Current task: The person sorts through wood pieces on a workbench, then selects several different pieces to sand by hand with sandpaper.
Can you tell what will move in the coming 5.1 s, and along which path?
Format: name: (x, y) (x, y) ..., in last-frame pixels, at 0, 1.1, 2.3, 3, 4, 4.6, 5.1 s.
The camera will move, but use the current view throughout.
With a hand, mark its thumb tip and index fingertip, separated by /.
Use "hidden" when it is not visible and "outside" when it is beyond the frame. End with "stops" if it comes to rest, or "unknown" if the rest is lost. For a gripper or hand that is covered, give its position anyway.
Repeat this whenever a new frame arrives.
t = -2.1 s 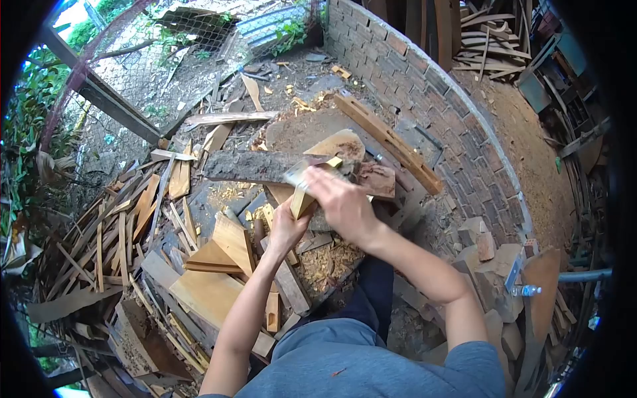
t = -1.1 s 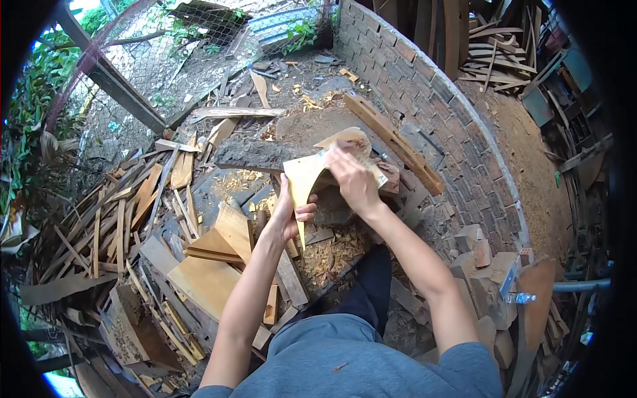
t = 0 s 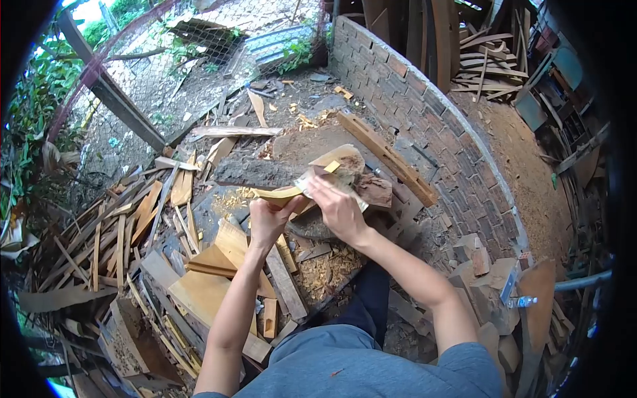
curved yellow wooden bracket: (289, 194) (301, 186) (300, 188) (286, 199) (293, 203) (298, 200) (296, 205)
sheet of sandpaper: (332, 185) (337, 172) (332, 182) (303, 191) (328, 189) (343, 178) (341, 182)
left hand: (297, 195)/(292, 187) (304, 193)/(297, 190) (306, 193)/(299, 186) (304, 205)/(300, 200) (301, 208)/(296, 198) (301, 208)/(297, 198) (297, 213)/(293, 201)
right hand: (327, 189)/(311, 178) (335, 177)/(324, 167) (329, 182)/(320, 170) (316, 203)/(297, 188) (313, 200)/(298, 187) (329, 189)/(317, 176) (329, 195)/(318, 179)

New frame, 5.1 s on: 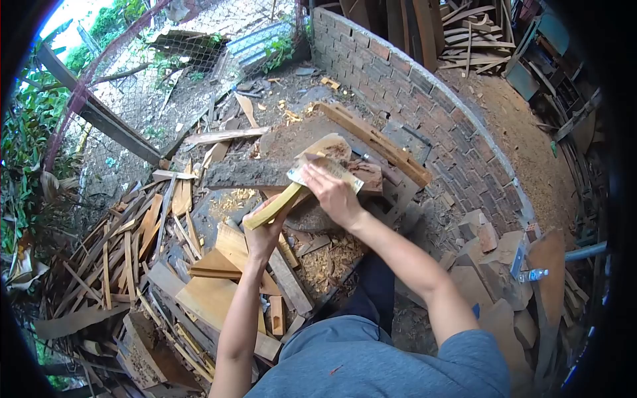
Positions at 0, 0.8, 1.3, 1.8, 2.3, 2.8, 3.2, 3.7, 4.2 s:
curved yellow wooden bracket: (284, 200) (277, 200) (292, 186) (282, 197) (285, 192) (295, 187) (288, 188) (272, 196) (288, 191)
sheet of sandpaper: (324, 172) (321, 176) (327, 162) (312, 179) (315, 177) (326, 160) (334, 151) (301, 189) (308, 159)
left hand: (285, 208)/(280, 197) (284, 205)/(279, 195) (289, 198)/(283, 190) (290, 201)/(285, 191) (291, 199)/(286, 189) (294, 199)/(288, 190) (282, 199)/(278, 194) (277, 194)/(282, 194) (277, 192)/(280, 192)
right hand: (314, 186)/(301, 172) (309, 185)/(293, 175) (319, 174)/(304, 164) (312, 185)/(295, 174) (313, 183)/(300, 171) (319, 175)/(308, 162) (341, 158)/(331, 147) (308, 189)/(296, 179) (300, 170)/(293, 162)

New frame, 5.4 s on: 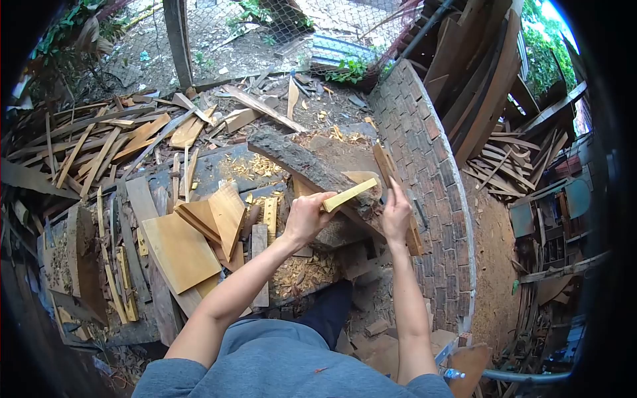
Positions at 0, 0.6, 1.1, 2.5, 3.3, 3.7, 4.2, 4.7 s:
sheet of sandpaper: (388, 186) (353, 188) (338, 197) (339, 197) (371, 183) (350, 192) (369, 184) (367, 188)
right hand: (389, 190)/(388, 178) (359, 204)/(353, 186) (351, 214)/(343, 196) (357, 207)/(349, 190) (367, 199)/(363, 183) (361, 205)/(354, 189) (366, 197)/(362, 180) (376, 200)/(371, 181)

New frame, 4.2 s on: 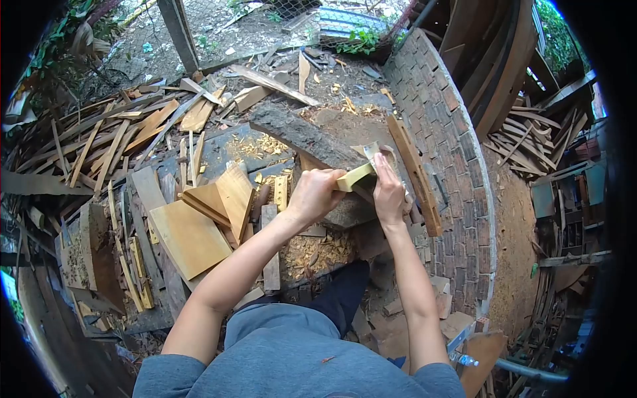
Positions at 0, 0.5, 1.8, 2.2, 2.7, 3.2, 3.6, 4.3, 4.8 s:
curved yellow wooden bracket: (355, 176) (353, 177) (334, 181) (332, 165) (331, 178) (357, 187) (342, 180) (330, 192) (355, 186)
sheet of sandpaper: (380, 160) (378, 164) (373, 172) (343, 183) (363, 171) (396, 150) (382, 171) (363, 182) (377, 166)
left hand: (347, 189)/(342, 178) (344, 187)/(346, 173) (316, 187)/(316, 180) (326, 194)/(328, 199) (332, 195)/(332, 199) (339, 204)/(336, 186) (327, 204)/(320, 192) (325, 205)/(319, 193) (341, 195)/(341, 168)
right hand: (377, 174)/(372, 155) (389, 177)/(382, 156) (371, 178)/(365, 159) (344, 190)/(335, 176) (363, 180)/(357, 165) (397, 164)/(397, 148) (381, 183)/(374, 165) (375, 187)/(364, 173) (389, 180)/(381, 164)

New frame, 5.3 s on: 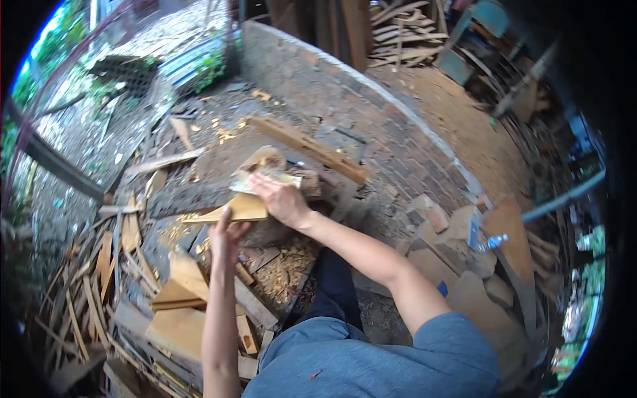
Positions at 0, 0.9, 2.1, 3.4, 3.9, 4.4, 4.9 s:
curved yellow wooden bracket: (242, 208) (235, 216) (216, 247) (175, 362) (191, 386) (196, 391) (189, 386)
sheet of sandpaper: (264, 182) (278, 183) (269, 246) (262, 266) stops
left hand: (224, 208)/(230, 207) (245, 220)/(243, 215) (213, 244)/(221, 238) (191, 347)/(183, 339) (183, 377)/(194, 377) (178, 362)/(172, 361) (163, 341)/(156, 345)
right hand: (265, 189)/(251, 179) (270, 199)/(256, 189) (274, 263)/(265, 251) (262, 294)/(260, 292) (265, 292)/(264, 290) (265, 294)/(263, 291) (275, 300)/(271, 294)

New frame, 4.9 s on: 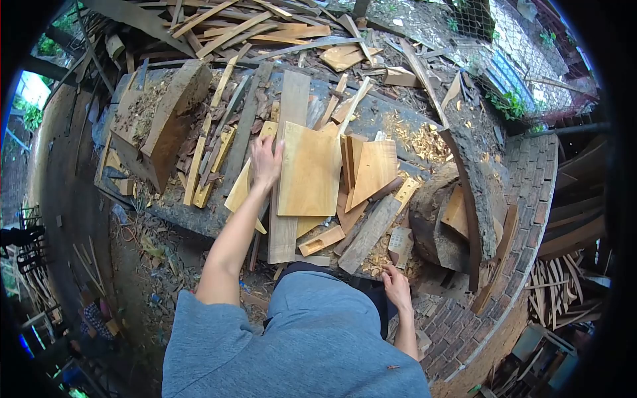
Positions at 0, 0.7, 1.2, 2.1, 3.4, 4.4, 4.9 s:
square yellow wooden board: (310, 171) (322, 178) (329, 183) (238, 134) (254, 142) stops
tapered angular wooden board: (309, 224) (309, 224) (309, 224) (309, 224) (355, 194) (382, 228) (367, 210)
left hand: (283, 146)/(270, 134) (312, 180)/(287, 155) (326, 188)/(315, 177) (234, 135)/(243, 133) (339, 197)/(344, 185) (377, 241)/(382, 240) (364, 230)/(365, 226)
right hand: (384, 274)/(384, 266) (383, 277)/(382, 270) (379, 275)/(378, 267) (388, 277)/(389, 269) (382, 273)/(382, 264) (381, 273)/(384, 256) (395, 261)/(403, 254)

